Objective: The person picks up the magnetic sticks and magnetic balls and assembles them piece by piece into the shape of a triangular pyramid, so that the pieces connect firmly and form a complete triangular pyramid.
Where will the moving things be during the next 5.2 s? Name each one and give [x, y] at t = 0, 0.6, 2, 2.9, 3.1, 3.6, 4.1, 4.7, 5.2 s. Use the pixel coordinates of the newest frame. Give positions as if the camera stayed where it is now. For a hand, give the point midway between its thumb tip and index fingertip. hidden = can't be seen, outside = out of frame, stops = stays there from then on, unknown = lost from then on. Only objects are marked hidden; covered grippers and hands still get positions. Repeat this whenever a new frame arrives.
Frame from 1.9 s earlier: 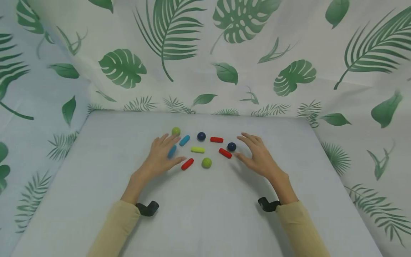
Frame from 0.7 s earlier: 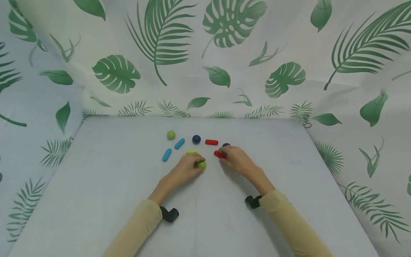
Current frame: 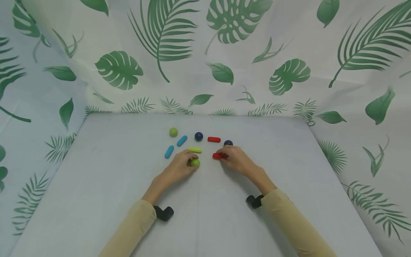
red magnetic stick: [218, 156] [209, 161] [206, 163] [206, 163] [206, 163] [206, 164] [203, 167] [200, 169] [200, 169]
dark blue magnetic ball: [229, 143] [229, 143] [229, 145] [223, 157] [220, 160] [217, 165] [213, 173] [208, 178] [208, 179]
right hand: [225, 157] [216, 161] [236, 147] [229, 156] [226, 160] [224, 164] [219, 173] [214, 178] [216, 161]

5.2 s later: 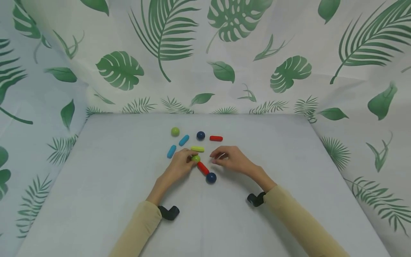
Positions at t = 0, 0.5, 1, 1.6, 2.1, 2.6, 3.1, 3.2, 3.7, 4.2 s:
yellow-green magnetic stick: [198, 148] [198, 148] [197, 149] [202, 149] [208, 153] stops
right hand: [219, 160] [215, 152] [207, 149] [210, 149] [216, 153] [213, 154] [215, 149] [214, 147] [212, 136] [207, 134]

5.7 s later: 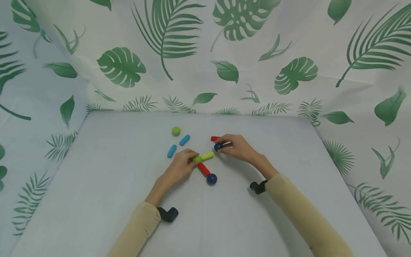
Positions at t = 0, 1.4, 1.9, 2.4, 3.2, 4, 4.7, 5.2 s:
dark blue magnetic ball: [212, 179] [212, 179] [212, 179] [212, 179] [212, 179] [216, 176] [221, 174] [222, 170]
red magnetic stick: [215, 138] [215, 138] [217, 139] [223, 140] [230, 154] [223, 157] [218, 157] [217, 158]
right hand: [224, 147] [229, 138] [223, 140] [230, 141] [236, 155] [229, 158] [225, 157] [224, 158]

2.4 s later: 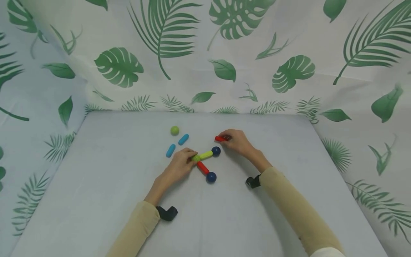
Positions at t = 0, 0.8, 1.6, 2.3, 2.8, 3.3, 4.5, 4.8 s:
red magnetic stick: [203, 168] [203, 168] [205, 167] [209, 168] [208, 167] [206, 165] [204, 159] [204, 159]
dark blue magnetic ball: [211, 177] [211, 177] [214, 175] [220, 172] [220, 169] [217, 164] [215, 158] [215, 158]
yellow-green magnetic stick: [206, 155] [206, 155] [206, 153] [205, 156] [204, 156] [200, 155] [198, 150] [198, 150]
dark blue magnetic ball: [216, 151] [216, 151] [215, 149] [213, 148] [211, 148] [205, 146] [203, 142] [203, 142]
red magnetic stick: [221, 138] [227, 153] [221, 155] [216, 155] [215, 156] [211, 155] [209, 150] [209, 150]
red magnetic stick: hidden hidden hidden hidden hidden hidden [193, 144] [200, 138]
left hand: [205, 158] [205, 158] [205, 158] [206, 163] [205, 164] [201, 161] [202, 145] [208, 139]
right hand: [228, 140] [235, 154] [228, 157] [223, 156] [222, 157] [221, 158] [218, 156] [218, 156]

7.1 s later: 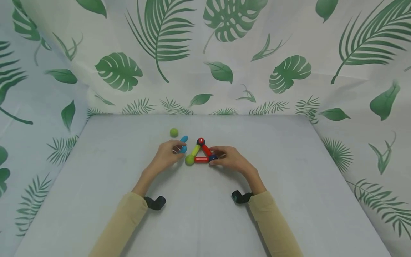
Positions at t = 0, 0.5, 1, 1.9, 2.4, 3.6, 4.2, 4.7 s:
light blue magnetic stick: [183, 150] [199, 148] [207, 151] stops
light blue magnetic stick: [184, 139] [184, 139] [184, 139] [184, 139] [183, 139] [192, 149] [194, 150] [196, 149]
left hand: [192, 150] [207, 148] [214, 151] [194, 142] [192, 139] [200, 149] stops

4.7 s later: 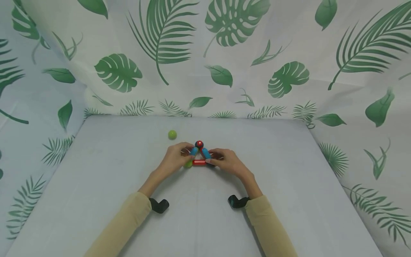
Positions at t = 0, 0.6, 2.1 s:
green magnetic ball: [172, 135] [172, 134] [197, 140]
left hand: [201, 152] [183, 134] [206, 139]

